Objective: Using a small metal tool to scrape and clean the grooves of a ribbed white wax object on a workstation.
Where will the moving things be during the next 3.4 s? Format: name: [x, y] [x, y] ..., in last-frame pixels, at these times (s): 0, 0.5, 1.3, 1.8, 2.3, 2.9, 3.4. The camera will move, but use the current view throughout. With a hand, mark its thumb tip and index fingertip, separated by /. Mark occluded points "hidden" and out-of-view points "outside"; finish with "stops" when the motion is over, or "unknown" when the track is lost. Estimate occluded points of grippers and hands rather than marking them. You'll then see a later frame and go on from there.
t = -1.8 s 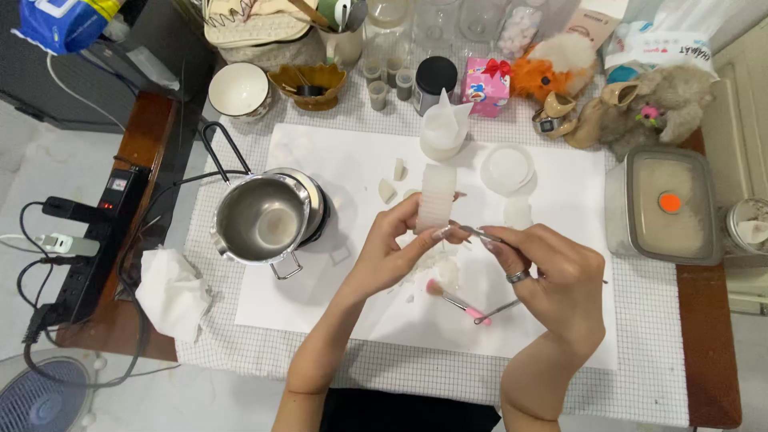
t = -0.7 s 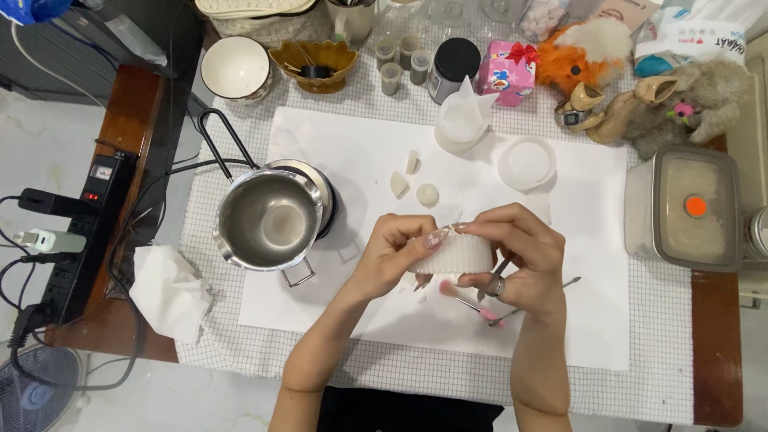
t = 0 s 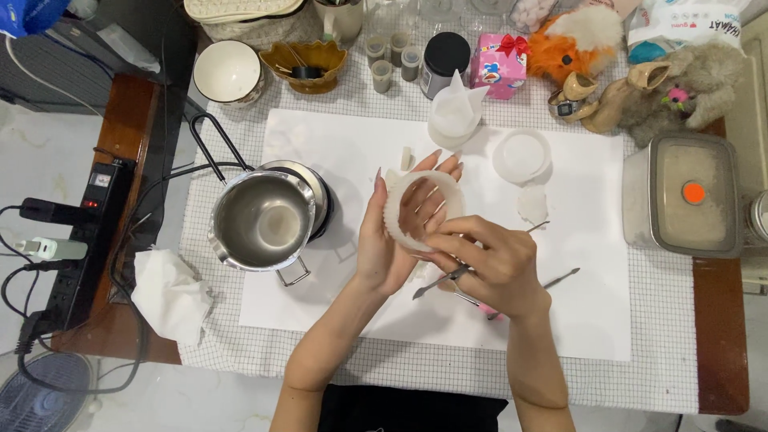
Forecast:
ribbed white ring-shaped mold: [424, 212] [428, 217] [374, 263] [377, 249] [393, 249] [399, 218] [428, 203]
metal scraping tool with hooked end: [478, 260] [476, 284] [479, 276] [458, 263] [457, 251] [482, 240] [493, 229]
left hand: [379, 177]/[439, 155] [430, 216]/[448, 202] [446, 226]/[450, 177] [432, 228]/[430, 193] [438, 249]/[458, 216] [428, 192]/[445, 158] [443, 214]/[461, 168]
right hand: [430, 245]/[430, 245] [429, 257]/[438, 250] [455, 244]/[439, 240] [388, 287]/[409, 258] [392, 279]/[423, 262] [414, 252]/[424, 205] [432, 237]/[451, 212]

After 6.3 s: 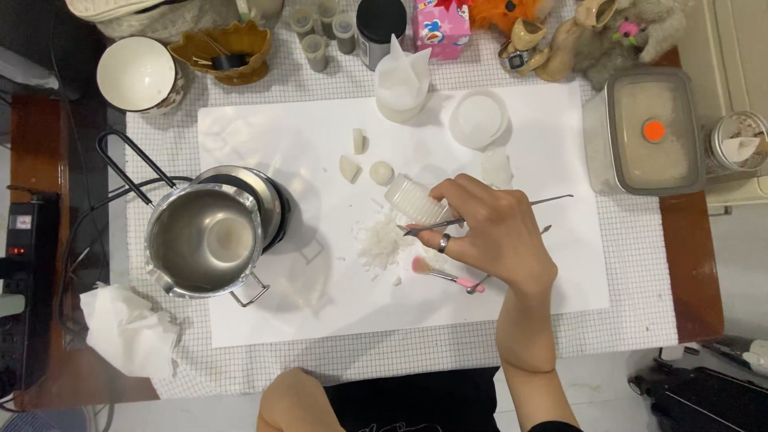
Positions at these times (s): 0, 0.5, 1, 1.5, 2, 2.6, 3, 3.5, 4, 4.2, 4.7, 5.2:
ribbed white ring-shaped mold: [419, 202] [419, 198] [414, 192] [366, 195] [306, 198] [283, 220] [281, 233] [268, 224] [270, 220] [285, 230] [299, 245] [309, 234]
metal scraping tool with hooked end: [486, 215] [491, 211] [485, 217] [456, 239] [405, 267] [388, 270] [391, 254] [390, 260] [391, 246] [411, 222] [411, 259] [418, 236]
right hand: [417, 225]/[441, 206] [412, 223]/[441, 202] [404, 231]/[445, 208] [393, 245]/[395, 213] [372, 262]/[367, 259] [353, 264]/[352, 266] [353, 246]/[356, 255] [353, 253]/[353, 259] [354, 237]/[352, 241] [373, 217]/[370, 218] [367, 256]/[361, 260] [370, 239]/[374, 242]

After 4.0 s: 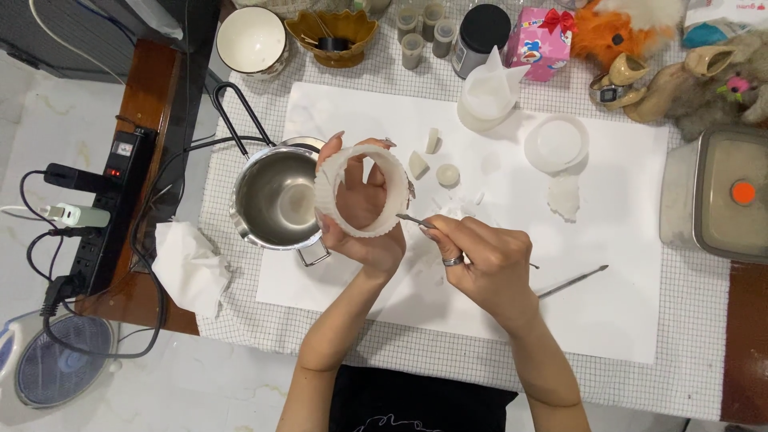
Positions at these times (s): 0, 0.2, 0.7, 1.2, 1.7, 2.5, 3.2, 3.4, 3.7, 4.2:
ribbed white ring-shaped mold: [362, 192] [373, 204] [390, 218] [399, 211] [404, 205] [400, 201] [386, 210] [394, 199] [393, 216] [391, 240]
metal scraping tool with hooked end: [467, 241] [489, 224] [484, 258] [491, 240] [501, 255] [507, 250] [504, 258] [506, 257] [511, 269] [500, 284]
left hand: [318, 217]/[332, 140] [331, 237]/[344, 153] [376, 267]/[380, 170] [388, 252]/[400, 171] [392, 242]/[396, 163] [376, 229]/[393, 151] [340, 234]/[387, 157] [345, 208]/[402, 149] [345, 243]/[395, 162] [381, 289]/[386, 206]
right hand: [434, 225]/[429, 229] [453, 211]/[449, 212] [441, 246]/[434, 249] [444, 232]/[446, 236] [452, 245]/[449, 247] [457, 237]/[459, 240] [454, 245]/[456, 247] [453, 243]/[456, 245] [457, 252]/[459, 258] [449, 272]/[453, 274]

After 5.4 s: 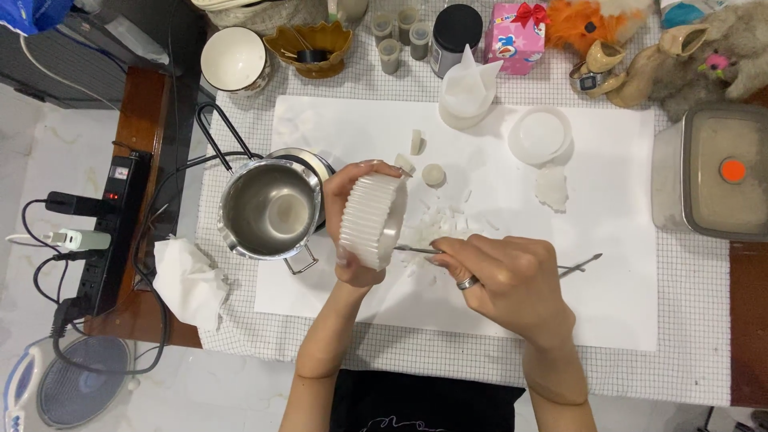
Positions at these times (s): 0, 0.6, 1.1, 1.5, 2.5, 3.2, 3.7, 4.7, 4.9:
ribbed white ring-shaped mold: [373, 221] [396, 210] [392, 208] [396, 212] [401, 215] [389, 207] [382, 206] [392, 219] [392, 214]
metal scraping tool with hooked end: [488, 258] [514, 216] [507, 229] [515, 216] [519, 213] [503, 213] [496, 235] [502, 256] [511, 267]
left hand: [338, 262]/[366, 171] [353, 224]/[399, 150] [349, 213]/[408, 156] [367, 208]/[409, 165] [386, 210]/[419, 170] [350, 197]/[411, 164] [330, 217]/[403, 158] [374, 283]/[385, 158] [390, 272]/[374, 166]
right hand: [438, 253]/[440, 251] [461, 204]/[462, 202] [456, 219]/[457, 222] [464, 205]/[466, 212] [463, 203]/[469, 211] [457, 199]/[459, 208] [485, 227]/[484, 187] [489, 240]/[468, 226] [490, 242]/[476, 240]

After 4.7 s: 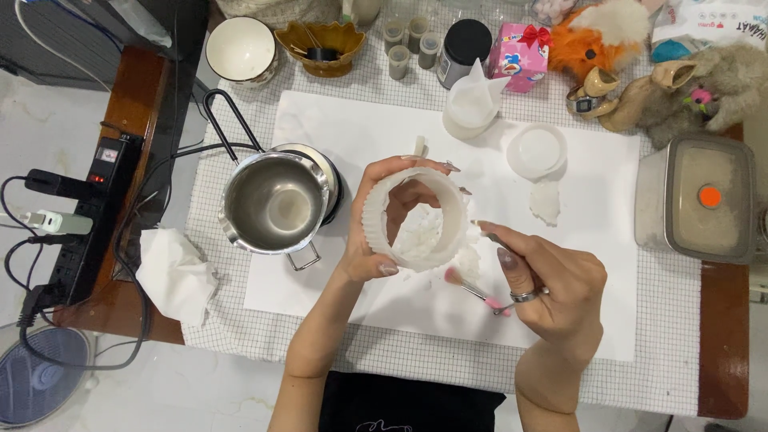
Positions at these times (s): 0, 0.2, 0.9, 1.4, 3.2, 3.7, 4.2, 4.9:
ribbed white ring-shaped mold: [414, 218] [417, 213] [419, 204] [466, 208] [403, 189] [406, 191] [409, 194] [401, 198]
metal scraping tool with hooked end: [518, 260] [526, 271] [462, 278] [494, 286] hidden hidden hidden [464, 293]
left hand: [394, 280]/[410, 158] [411, 270]/[402, 164] [402, 220]/[433, 195] [432, 238]/[444, 216] [417, 260]/[449, 217] [400, 260]/[452, 216] [425, 268]/[455, 219] [455, 263]/[454, 233]
right hand: [506, 244]/[486, 230] [508, 246]/[493, 244] [427, 270]/[426, 239] [469, 254]/[468, 253] unknown

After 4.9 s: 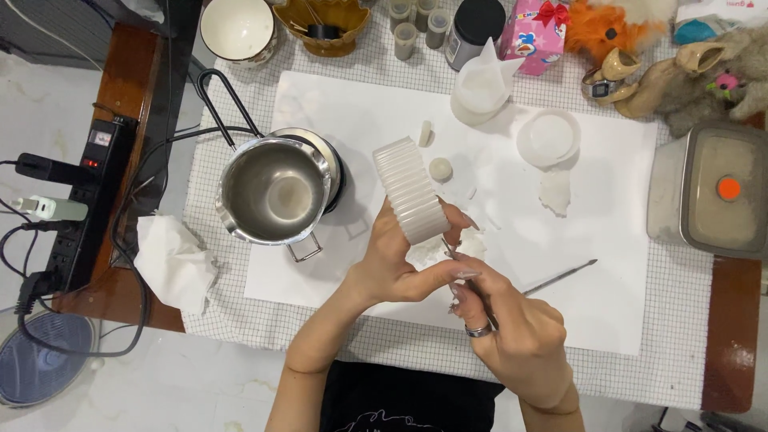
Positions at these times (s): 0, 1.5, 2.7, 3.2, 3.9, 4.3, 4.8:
metal scraping tool with hooked end: [475, 292] [474, 284] [471, 286] [470, 287] [466, 284] stops
left hand: [467, 262]/[467, 229] [464, 248]/[457, 243] [465, 248]/[460, 238] [466, 247]/[458, 241] [462, 241]/[458, 235] stops

